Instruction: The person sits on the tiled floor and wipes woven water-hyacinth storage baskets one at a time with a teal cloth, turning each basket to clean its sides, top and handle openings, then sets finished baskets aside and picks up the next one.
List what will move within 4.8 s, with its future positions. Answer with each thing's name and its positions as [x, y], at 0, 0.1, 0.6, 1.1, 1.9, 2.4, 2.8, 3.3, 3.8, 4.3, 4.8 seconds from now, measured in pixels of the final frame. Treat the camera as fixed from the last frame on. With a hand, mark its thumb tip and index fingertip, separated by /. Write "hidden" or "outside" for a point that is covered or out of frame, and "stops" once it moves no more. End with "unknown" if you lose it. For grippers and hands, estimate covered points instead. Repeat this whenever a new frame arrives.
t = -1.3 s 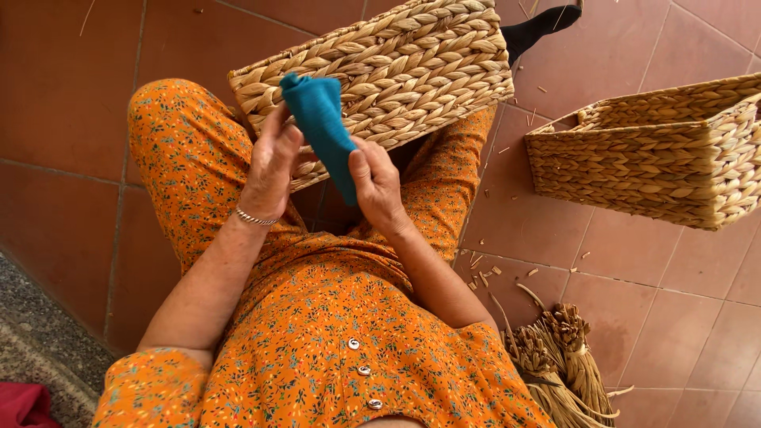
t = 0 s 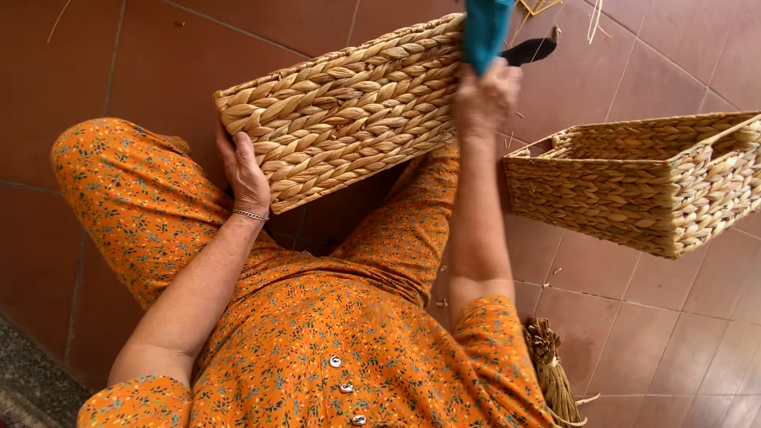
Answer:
teal cloth: [486, 33] [387, 41] [445, 88] [258, 180] [484, 101] [398, 101] [280, 154] [475, 53] [341, 85] [239, 208] [508, 84]
woven water-hyacinth basket: [348, 109] [352, 110] [346, 122] [343, 119] [324, 112] [408, 83] [382, 102] [359, 142] [363, 152] [360, 126] [356, 141]
left hand: [239, 134]/[222, 113] [231, 136]/[218, 115] [220, 147]/[212, 136] [205, 149]/[205, 138] [185, 153]/[195, 143] [273, 138]/[283, 134] [242, 102]/[234, 57] [247, 132]/[262, 116] [232, 137]/[247, 117] [217, 112]/[233, 99] [225, 124]/[244, 111]
right hand: [467, 60]/[485, 67] [396, 81]/[402, 85] [462, 123]/[473, 120] [292, 211]/[293, 184] [497, 85]/[486, 81] [403, 169]/[448, 134] [310, 214]/[332, 181] [455, 53]/[495, 35] [390, 148]/[406, 124] [307, 245]/[308, 212] [492, 86]/[513, 85]

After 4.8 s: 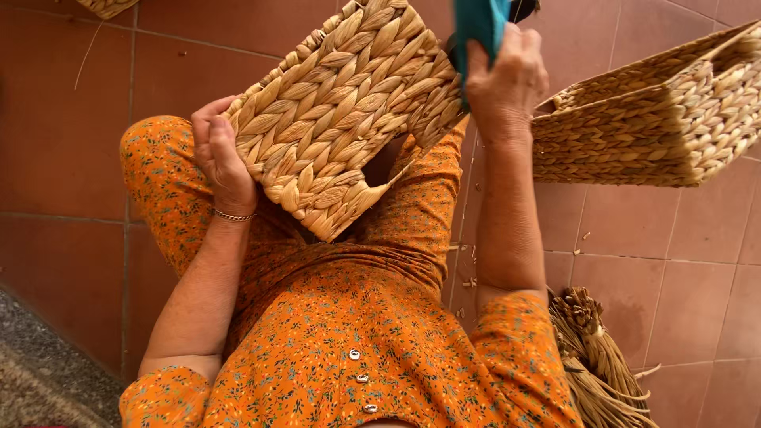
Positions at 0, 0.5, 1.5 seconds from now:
teal cloth: [480, 33] [281, 211] [427, 102]
woven water-hyacinth basket: [342, 119] [338, 109] [301, 150]
left hand: [216, 118]/[232, 104] [200, 105]/[218, 91] [198, 174]/[217, 154]
right hand: [465, 39]/[487, 34] [337, 235]/[343, 196] [435, 128]/[428, 123]

